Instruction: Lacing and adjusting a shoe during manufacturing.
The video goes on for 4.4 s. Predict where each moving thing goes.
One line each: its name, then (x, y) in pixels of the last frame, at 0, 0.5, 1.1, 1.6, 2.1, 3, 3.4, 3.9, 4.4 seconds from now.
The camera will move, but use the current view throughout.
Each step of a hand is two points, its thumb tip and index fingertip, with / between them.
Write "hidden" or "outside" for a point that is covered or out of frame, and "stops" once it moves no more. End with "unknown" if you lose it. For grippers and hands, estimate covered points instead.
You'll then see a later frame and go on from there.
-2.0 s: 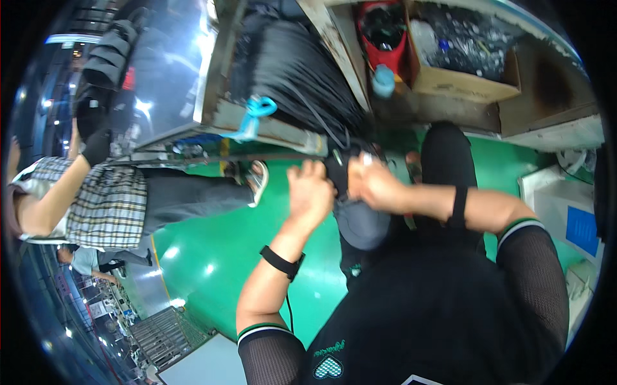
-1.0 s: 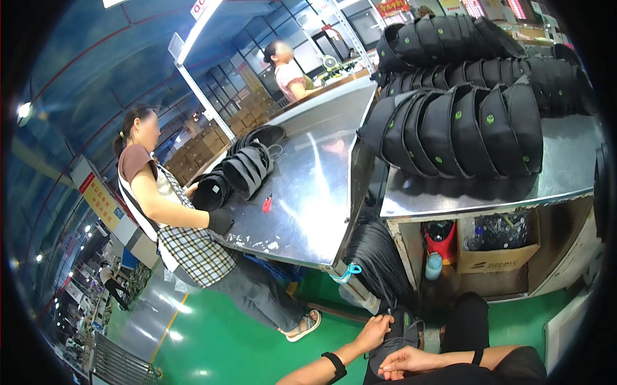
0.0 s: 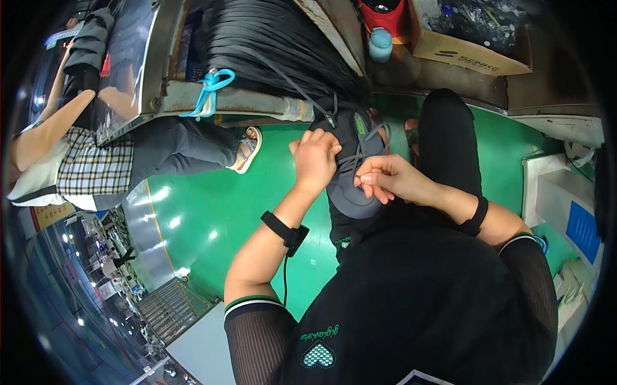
dark gray shoe upper: (355, 166) (360, 166) (358, 160) (355, 153) (344, 147) (340, 130) (343, 132) (335, 134) (336, 135)
gray shoelace: (353, 162) (357, 160) (356, 152) (354, 145) (340, 141) (340, 121) (342, 125) (337, 126) (339, 130)
left hand: (339, 150)/(335, 149) (334, 146)/(335, 145) (332, 145)/(336, 140) (339, 124)/(336, 123) (321, 120)/(320, 113) (327, 127)/(323, 123) (332, 123)/(326, 117) (268, 126)/(267, 125) (318, 141)/(313, 129)
right hand: (363, 177)/(358, 185) (371, 146)/(365, 144) (365, 132)/(360, 132) (352, 117)/(352, 115) (348, 125)/(347, 125) (351, 111)/(339, 96) (343, 116)/(333, 104) (437, 50)/(434, 49) (362, 122)/(371, 126)

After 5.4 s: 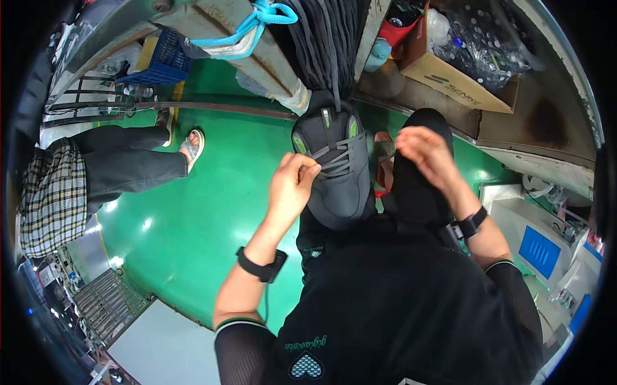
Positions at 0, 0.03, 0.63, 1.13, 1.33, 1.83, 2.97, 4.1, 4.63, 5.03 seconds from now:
dark gray shoe upper: (335, 164) (334, 165) (340, 176) (331, 171) (334, 168) (332, 169) (337, 178) (340, 184) (338, 178) (331, 168)
gray shoelace: (335, 159) (333, 160) (341, 165) (337, 166) (339, 160) (330, 165) (335, 172) (338, 178) (339, 174) (335, 165)
left hand: (320, 174)/(313, 171) (320, 173)/(313, 171) (326, 178)/(329, 172) (295, 197)/(303, 182) (241, 189)/(247, 182) (234, 187)/(232, 184) (316, 156)/(307, 161) (312, 170)/(306, 155) (305, 176)/(303, 147) (303, 161)/(298, 160)
right hand: (411, 139)/(403, 132) (423, 132)/(414, 126) (364, 165)/(357, 151) (362, 161)/(364, 157) (360, 156)/(364, 153) (371, 121)/(367, 108) (353, 151)/(355, 149) (358, 161)/(355, 146) (364, 152)/(360, 143) (356, 147)/(358, 138)

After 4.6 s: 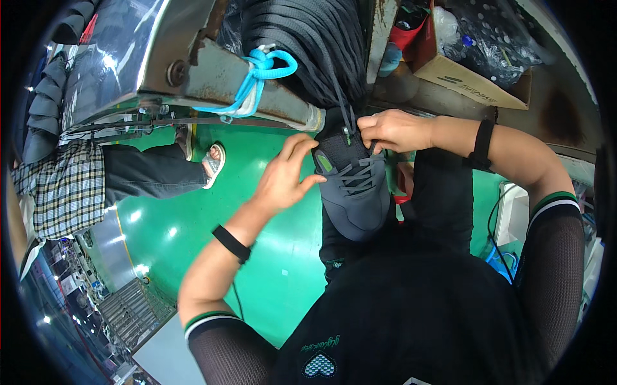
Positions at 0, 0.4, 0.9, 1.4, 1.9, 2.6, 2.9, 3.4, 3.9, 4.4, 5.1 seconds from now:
dark gray shoe upper: (354, 180) (348, 171) (349, 165) (352, 163) (341, 161) (336, 166) (343, 165) (334, 166) (347, 173) (351, 177) (347, 171)
gray shoelace: (356, 177) (351, 169) (350, 162) (330, 156) (289, 146) (336, 159) (339, 159) (328, 157) (346, 161) (350, 157) (346, 166)
left hand: (321, 180)/(318, 150) (319, 166)/(314, 165) (326, 172)/(319, 169) (305, 178)/(309, 173) (235, 214)/(256, 202) (280, 167)/(276, 165) (305, 150)/(304, 147) (303, 145)/(301, 148) (331, 153)/(321, 132) (269, 154)/(286, 156) (305, 152)/(301, 152)
right hand: (379, 154)/(374, 145) (371, 149)/(373, 141) (355, 126)/(359, 127) (370, 132)/(371, 132) (350, 119)/(353, 123) (330, 141)/(332, 141) (329, 144)/(325, 139) (323, 142)/(318, 135) (341, 149)/(340, 148) (471, 101)/(468, 102) (370, 135)/(374, 135)

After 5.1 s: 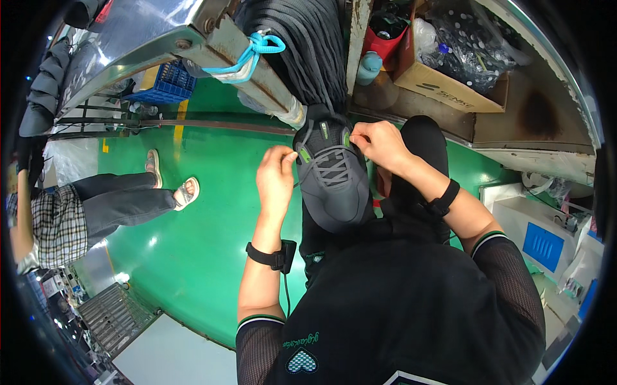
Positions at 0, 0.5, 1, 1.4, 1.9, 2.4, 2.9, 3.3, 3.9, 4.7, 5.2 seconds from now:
dark gray shoe upper: (332, 171) (331, 170) (330, 173) (330, 173) (333, 187) (331, 172) (340, 155) (327, 203) hidden hidden hidden
gray shoelace: (331, 167) (334, 163) (333, 164) (335, 164) (336, 170) (333, 158) (343, 143) hidden hidden hidden hidden
left hand: (291, 153)/(288, 152) (296, 150)/(296, 153) (301, 155)/(297, 156) (300, 153)/(298, 155) (308, 147)/(306, 148) (319, 145)/(304, 127) (307, 142)/(314, 144) (332, 259)/(340, 204) outside unknown
right hand: (354, 137)/(358, 137) (356, 135)/(346, 125) (344, 139)/(348, 135) (336, 129)/(340, 134) (325, 143)/(319, 138) (324, 137)/(324, 134) (373, 117)/(368, 121) (382, 143)/(348, 125) (434, 157)/(427, 145) unknown

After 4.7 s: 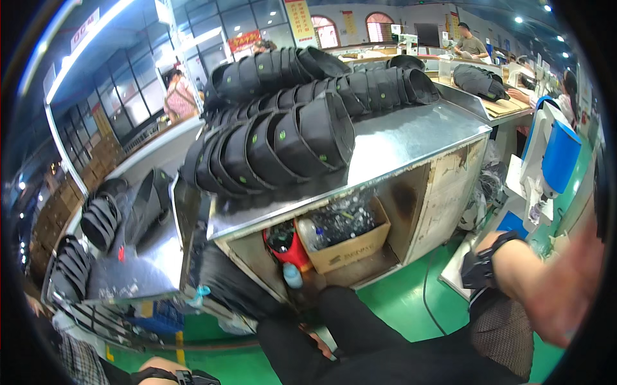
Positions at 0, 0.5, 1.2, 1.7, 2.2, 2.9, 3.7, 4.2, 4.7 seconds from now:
dark gray shoe upper: (327, 133) (327, 133) (328, 137) (399, 132) (285, 313) (291, 353) (285, 350) stops
gray shoelace: hidden hidden hidden hidden hidden (257, 304) (251, 355) (316, 384) outside

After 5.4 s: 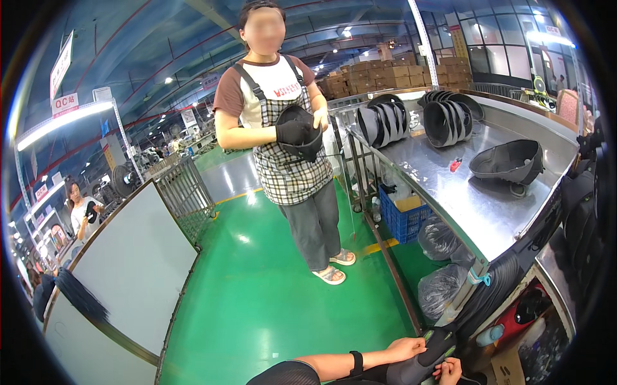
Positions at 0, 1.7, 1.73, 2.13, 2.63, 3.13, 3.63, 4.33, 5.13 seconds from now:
dark gray shoe upper: (422, 360) (421, 364) (422, 363) (414, 369) (432, 356) (430, 360) (424, 359) (423, 356) (430, 365)
gray shoelace: hidden outside outside hidden hidden hidden (439, 378) hidden hidden
left hand: (426, 349)/(419, 348) (406, 363)/(403, 362) (407, 363)/(404, 359) (407, 366)/(414, 361) (421, 358)/(426, 352) (422, 359)/(427, 353) (424, 353)/(423, 353) (413, 354)/(416, 348) (428, 357)/(428, 355)
right hand: (446, 362)/(445, 361) (428, 377)/(431, 375) (430, 377)/(435, 374) (426, 376)/(430, 371) (437, 366)/(445, 361) (439, 370)/(446, 368) (435, 366)/(433, 365) (429, 367)/(434, 362) (442, 367)/(443, 370)

